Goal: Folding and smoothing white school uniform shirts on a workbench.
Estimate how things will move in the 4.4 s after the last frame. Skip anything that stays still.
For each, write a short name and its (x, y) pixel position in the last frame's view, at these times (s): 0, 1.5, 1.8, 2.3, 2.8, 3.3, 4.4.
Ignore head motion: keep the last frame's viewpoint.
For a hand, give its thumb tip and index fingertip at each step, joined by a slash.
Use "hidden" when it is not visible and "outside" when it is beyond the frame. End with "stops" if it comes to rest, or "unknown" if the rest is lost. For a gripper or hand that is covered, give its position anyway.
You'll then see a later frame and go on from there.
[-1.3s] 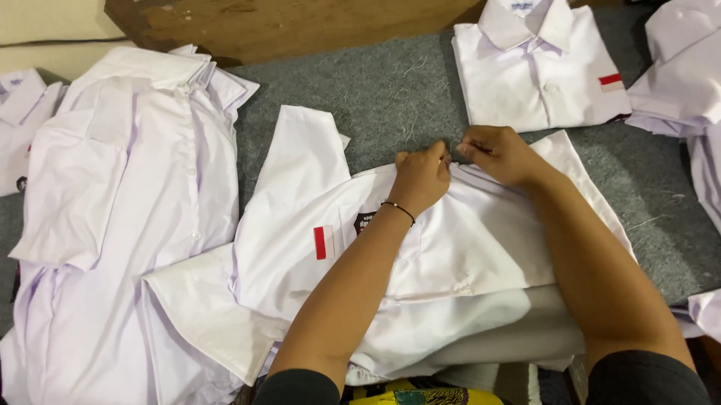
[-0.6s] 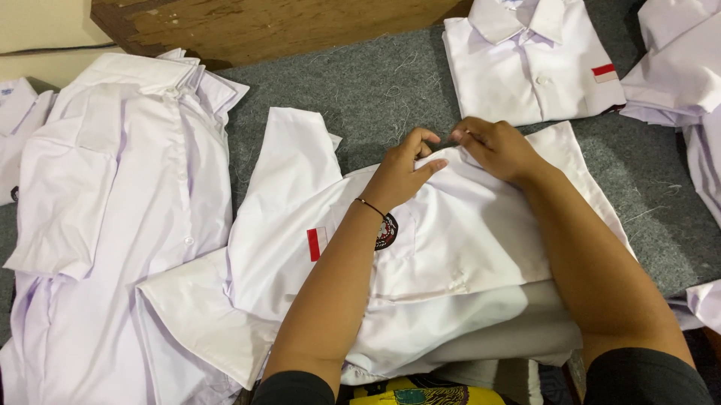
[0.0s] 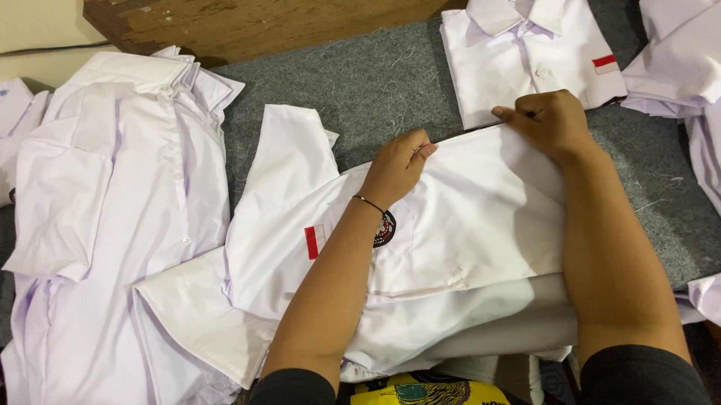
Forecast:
left hand: (434, 147)/(428, 155) (439, 151)/(446, 143) (439, 153)/(443, 147) (439, 155)/(444, 147) (437, 153)/(443, 148) (436, 154)/(442, 156) (441, 154)/(439, 149)
right hand: (502, 112)/(532, 127) (465, 149)/(461, 145) (467, 145)/(466, 142) (461, 148)/(458, 140) (462, 144)/(462, 142) (459, 154)/(461, 145) (461, 143)/(461, 140)

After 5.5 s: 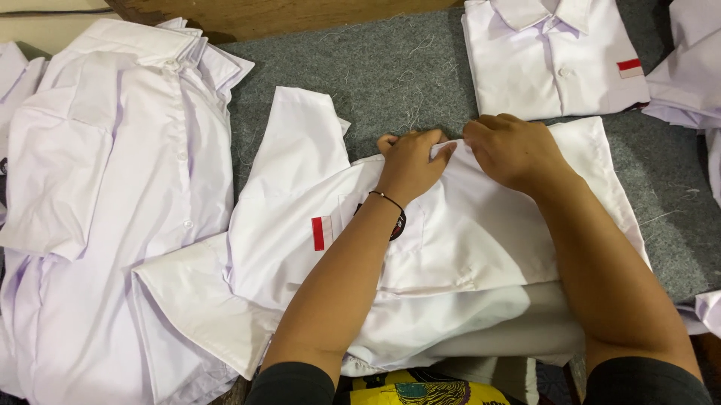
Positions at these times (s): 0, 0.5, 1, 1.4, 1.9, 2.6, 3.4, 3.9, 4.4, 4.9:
left hand: (453, 148)/(444, 152) (454, 151)/(446, 159) (450, 154)/(447, 159) (448, 154)/(445, 162) (455, 158)/(453, 154) (451, 149)/(447, 158) (455, 175)/(453, 170) (450, 172)/(452, 163) (452, 170)/(451, 163) (449, 149)/(438, 154)
right hand: (477, 141)/(472, 140) (465, 152)/(479, 159) (460, 154)/(476, 163) (460, 159)/(465, 156) (482, 128)/(482, 113) (502, 113)/(506, 95) (517, 140)/(512, 144) (529, 115)/(526, 115) (516, 137)/(514, 132) (557, 95)/(556, 102)

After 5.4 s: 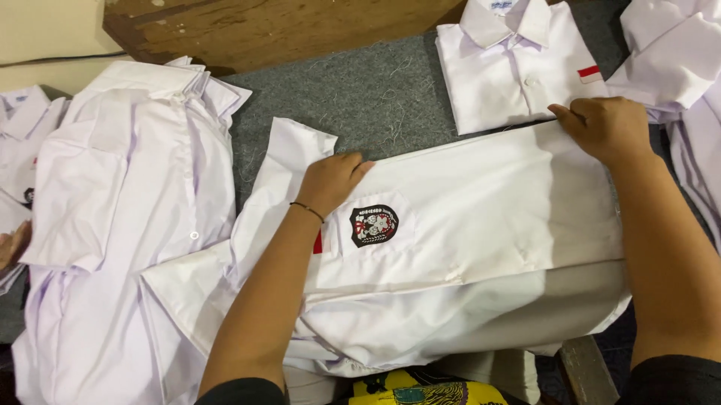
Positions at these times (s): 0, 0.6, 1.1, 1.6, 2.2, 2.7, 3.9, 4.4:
white short-sleeved school shirt with crest and flag patch: (426, 247) (425, 243) (409, 251) (419, 253) (417, 259) (402, 269) (384, 268) (384, 268)
left hand: (370, 164)/(351, 176) (319, 156)/(339, 147) (250, 256)/(223, 255) (240, 235)/(220, 245) (235, 346)/(261, 326) (233, 395)/(257, 345) (284, 315)/(258, 266) (283, 315)/(243, 267)
right hand: (558, 107)/(597, 129) (550, 100)/(576, 117) (570, 175)/(599, 179) (588, 169)/(612, 172) (599, 186)/(619, 202) (557, 195)/(563, 186) (316, 252)/(308, 251) (348, 146)/(341, 127)

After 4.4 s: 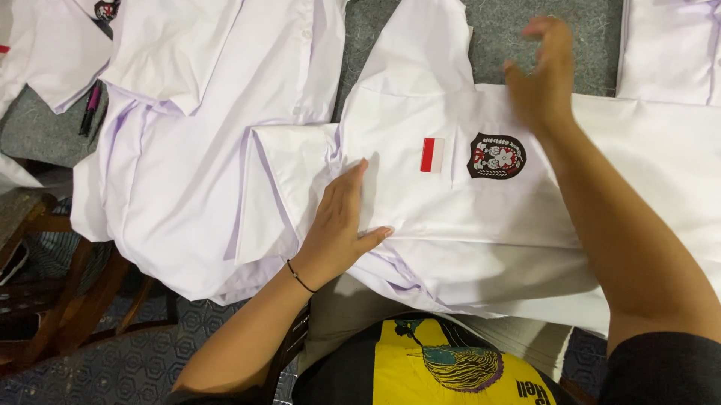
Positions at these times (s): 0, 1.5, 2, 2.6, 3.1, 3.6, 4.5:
left hand: (389, 229)/(367, 164) (403, 178)/(399, 99) outside (431, 22)/outside (450, 138)/(447, 88) (443, 145)/(443, 93) (444, 137)/(446, 91)
right hand: (510, 65)/(525, 35) outside/(473, 11) (479, 9)/(471, 5) (475, 20)/(478, 9) (454, 23)/(453, 11) outside (495, 44)/(499, 52)

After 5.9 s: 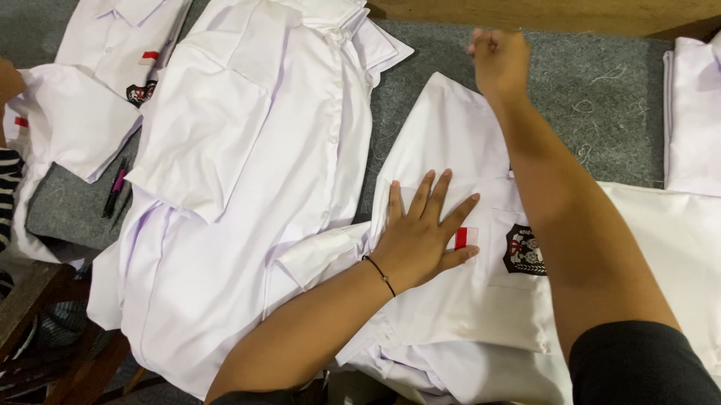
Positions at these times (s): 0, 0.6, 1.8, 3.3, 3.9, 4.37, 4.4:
white short-sleeved school shirt with crest and flag patch: (546, 324) (546, 324) (546, 324) (603, 270) (574, 228) (612, 268) (613, 270)
left hand: (476, 250)/(475, 197) (474, 253)/(473, 209) (489, 271)/(494, 228) (407, 76)/(379, 78) (426, 71)/outside (412, 352)/(446, 334) (403, 370)/(436, 356)
right hand: (486, 38)/(470, 57) (390, 188)/(383, 173) outside outside outside outside/(661, 401) outside

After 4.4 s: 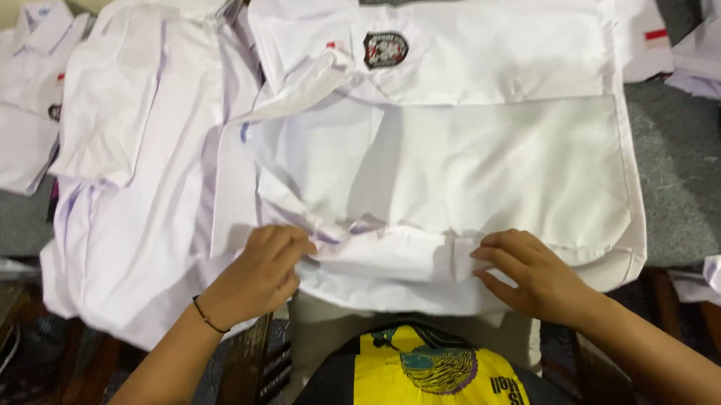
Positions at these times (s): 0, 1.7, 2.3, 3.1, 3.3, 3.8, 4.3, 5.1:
white short-sleeved school shirt with crest and flag patch: (430, 152) (433, 139) (438, 119) (437, 121) (436, 122) (436, 131) (438, 121) (431, 126)
left hand: (289, 269)/(312, 251) (240, 189)/(249, 179) (318, 137)/(343, 142) (341, 238)/(359, 251) (299, 269)/(324, 277) (292, 160)/(288, 124) (237, 111)/(232, 106) (474, 126)/(479, 92)
right hand: (482, 269)/(472, 256) (661, 159)/(675, 150) (641, 108)/(646, 131) (631, 111)/(644, 126) (629, 112)/(643, 124) (610, 117)/(618, 114) (634, 114)/(646, 121) (491, 106)/(496, 103)

